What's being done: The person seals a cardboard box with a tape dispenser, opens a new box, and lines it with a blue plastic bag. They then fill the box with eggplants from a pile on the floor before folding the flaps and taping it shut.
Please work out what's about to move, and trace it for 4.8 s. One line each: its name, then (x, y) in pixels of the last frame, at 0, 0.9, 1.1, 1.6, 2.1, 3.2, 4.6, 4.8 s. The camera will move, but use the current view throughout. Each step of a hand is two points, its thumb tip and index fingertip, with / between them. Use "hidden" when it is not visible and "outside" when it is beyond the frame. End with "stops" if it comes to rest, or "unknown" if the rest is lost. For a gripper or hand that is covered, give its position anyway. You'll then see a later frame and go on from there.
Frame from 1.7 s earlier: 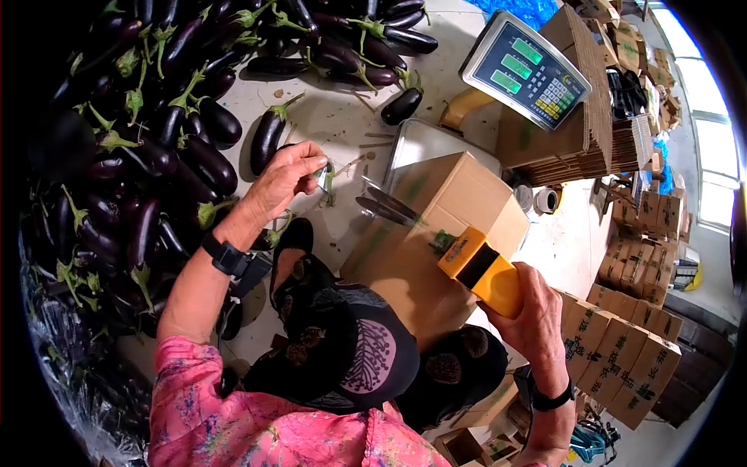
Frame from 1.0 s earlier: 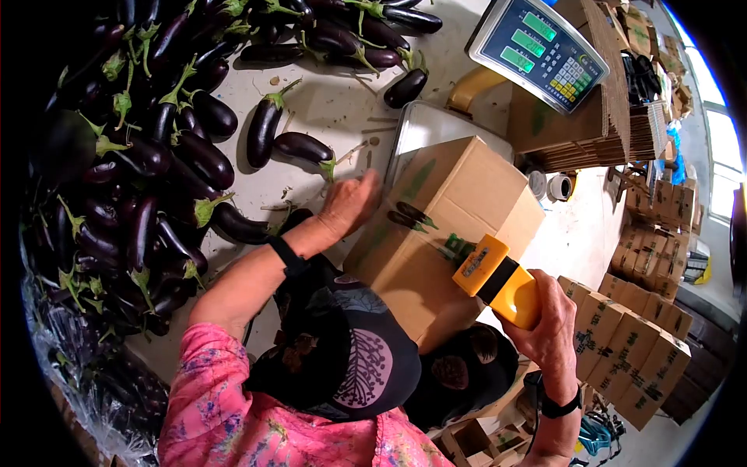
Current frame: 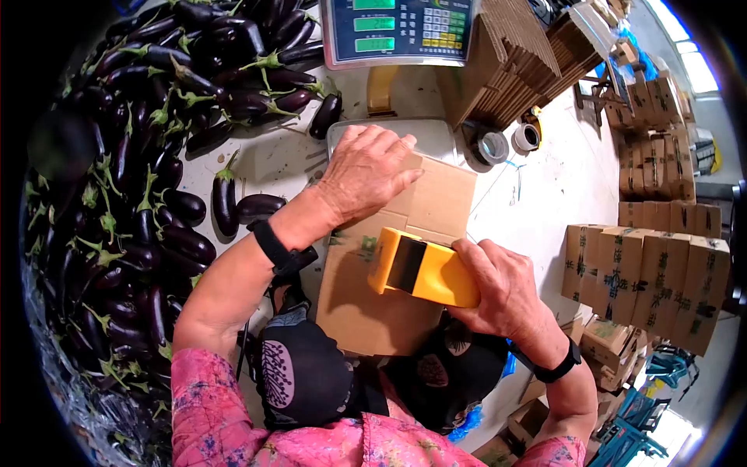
cardboard box with green print: (391, 248) (419, 243) (411, 244) (404, 256) (411, 242) (390, 245) (422, 243) (401, 231)
yellow tape dispenser: (418, 267) (418, 272) (421, 272) (473, 284) (454, 268) (377, 220) (487, 283) (443, 253)
left hand: (413, 176)/(411, 140) (415, 182)/(420, 150) (420, 184)/(424, 153) (420, 182)/(423, 154) (324, 189)/(329, 176) (346, 163)/(341, 142) (362, 175)/(382, 191) (344, 176)/(354, 185)
right hand: (455, 299)/(459, 247) (455, 295)/(459, 254) (456, 299)/(464, 260) (493, 306)/(503, 275) (467, 279)/(474, 258) (403, 247)/(416, 216) (487, 297)/(502, 271) (464, 282)/(488, 257)

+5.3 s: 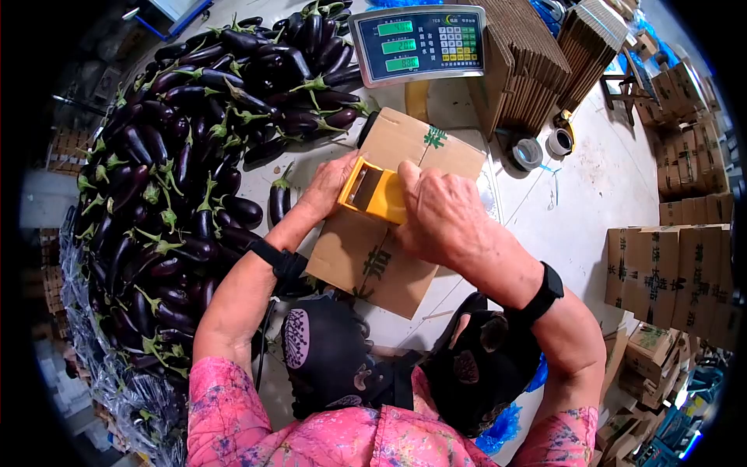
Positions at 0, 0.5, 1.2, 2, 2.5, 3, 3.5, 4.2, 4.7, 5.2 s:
cardboard box with green print: (391, 228) (388, 211) (370, 213) (456, 257) (413, 259) (442, 217) (438, 240) (452, 247) stops
yellow tape dispenser: (375, 191) (468, 242) (482, 264) (596, 218) (476, 192) (586, 229) (556, 256) (463, 202) (414, 203) (440, 223)
left hand: (362, 170)/(369, 153) (350, 155)/(350, 159) (355, 153)/(352, 158) (473, 265)/(506, 221) (355, 245)/(371, 257) (378, 153)/(378, 142) (417, 176)/(405, 140) (405, 165)/(418, 176) (380, 178)/(382, 178) (295, 168)/(296, 178)
right hand: (411, 218)/(420, 189) (482, 270)/(504, 245) (499, 281)/(507, 269) (609, 218)/(588, 208) (478, 180)/(481, 190) (611, 224)/(569, 207) (560, 271)/(564, 231) (458, 246)/(480, 189) (420, 247)/(444, 206) (445, 260)/(469, 219)

